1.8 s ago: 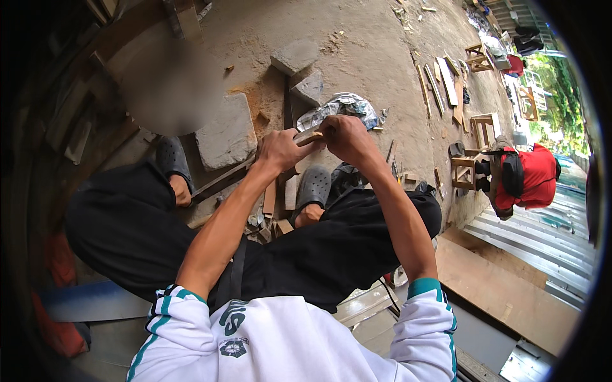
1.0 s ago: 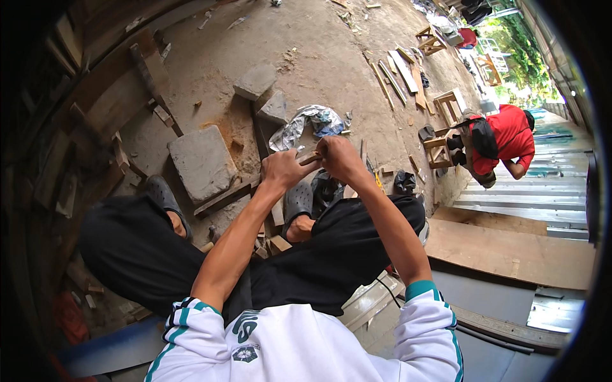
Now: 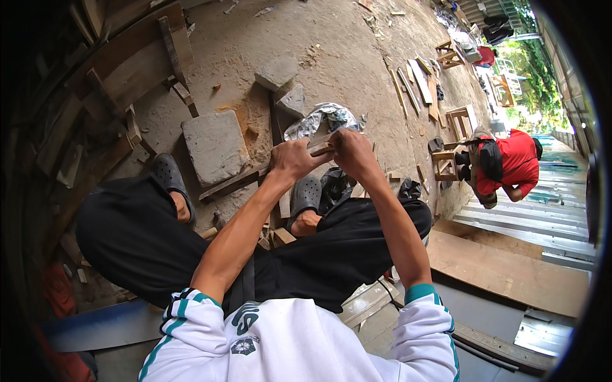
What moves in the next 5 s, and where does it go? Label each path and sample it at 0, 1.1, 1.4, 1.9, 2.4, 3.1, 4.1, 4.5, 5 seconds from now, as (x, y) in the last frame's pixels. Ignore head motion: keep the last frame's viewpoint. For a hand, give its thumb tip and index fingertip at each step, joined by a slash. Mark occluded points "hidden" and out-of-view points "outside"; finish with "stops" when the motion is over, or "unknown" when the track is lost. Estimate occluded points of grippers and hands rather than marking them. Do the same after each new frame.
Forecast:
pair of overlapping wooden strips: (270, 167) (264, 160) (265, 163) (258, 168) (256, 162) (258, 167) (280, 152) (299, 156) (300, 157)
left hand: (335, 159)/(305, 150) (323, 146)/(292, 148) (324, 154)/(294, 155) (314, 157)/(286, 156) (308, 149)/(277, 154) (311, 155)/(281, 155) (327, 146)/(295, 155) (343, 164)/(310, 162) (341, 164)/(309, 162)
right hand: (332, 149)/(336, 143) (376, 143)/(375, 140) (332, 139)/(333, 132) (318, 142)/(323, 133) (339, 130)/(344, 124) (309, 139)/(313, 130) (352, 116)/(350, 110) (375, 122)/(368, 114) (380, 126)/(376, 117)

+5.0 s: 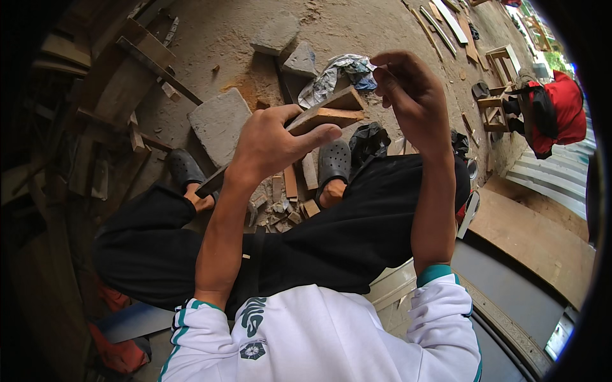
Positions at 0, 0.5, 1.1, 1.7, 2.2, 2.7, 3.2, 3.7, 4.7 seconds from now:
pair of overlapping wooden strips: (285, 134) (241, 119) (234, 117) (257, 97) (269, 104) (253, 86) (257, 87) (259, 88) (263, 87)
left hand: (335, 134)/(303, 136) (177, 80)/(222, 85) (158, 107)/(202, 88) (219, 73)/(241, 72) (256, 79)/(255, 80) (224, 80)/(228, 82) (231, 79)/(236, 81) (233, 79)/(236, 81) (244, 78)/(247, 81)
right hand: (380, 74)/(372, 63) (328, 90)/(324, 91) (249, 144)/(258, 105) (262, 114)/(268, 96) (288, 78)/(287, 83) (293, 88)/(294, 82) (284, 91)/(281, 88) (284, 93)/(283, 72) (293, 79)/(300, 63)

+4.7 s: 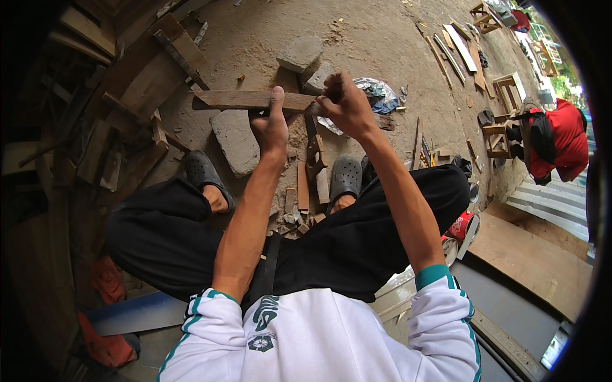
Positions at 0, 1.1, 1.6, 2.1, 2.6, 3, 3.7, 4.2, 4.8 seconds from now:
pair of overlapping wooden strips: (295, 101) (292, 99) (295, 98) (292, 98) (293, 97) (293, 99) (284, 94) (289, 96) (280, 93)
left hand: (279, 90)/(279, 93) (273, 86)/(268, 86) (278, 84)/(271, 84) (274, 84)/(268, 83) (276, 83)/(270, 84) (276, 85)/(271, 85) (260, 80)/(258, 79) (272, 81)/(266, 79) (256, 78)/(255, 78)
right hand: (323, 97)/(329, 83) (314, 110)/(314, 106) (319, 104)/(321, 102) (313, 108)/(315, 105) (312, 108)/(316, 106) (311, 109)/(315, 104) (339, 90)/(340, 88) (307, 108)/(313, 106) (322, 93)/(324, 91)

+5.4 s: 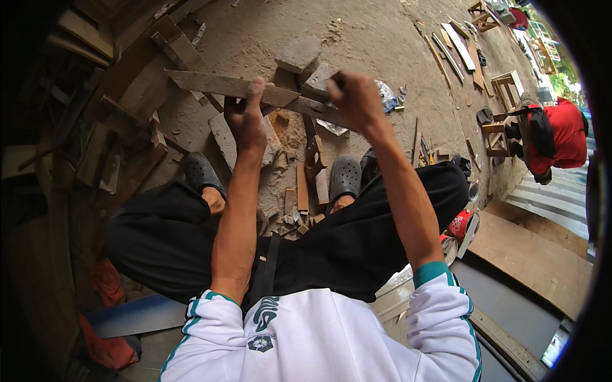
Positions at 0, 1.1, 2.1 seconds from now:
pair of overlapping wooden strips: (279, 96) (215, 150) (250, 144)
left hand: (258, 80)/(253, 79) (203, 133)/(204, 136) (236, 114)/(240, 119)
right hand: (328, 87)/(331, 89) (319, 142)/(322, 142) (248, 147)/(257, 132)

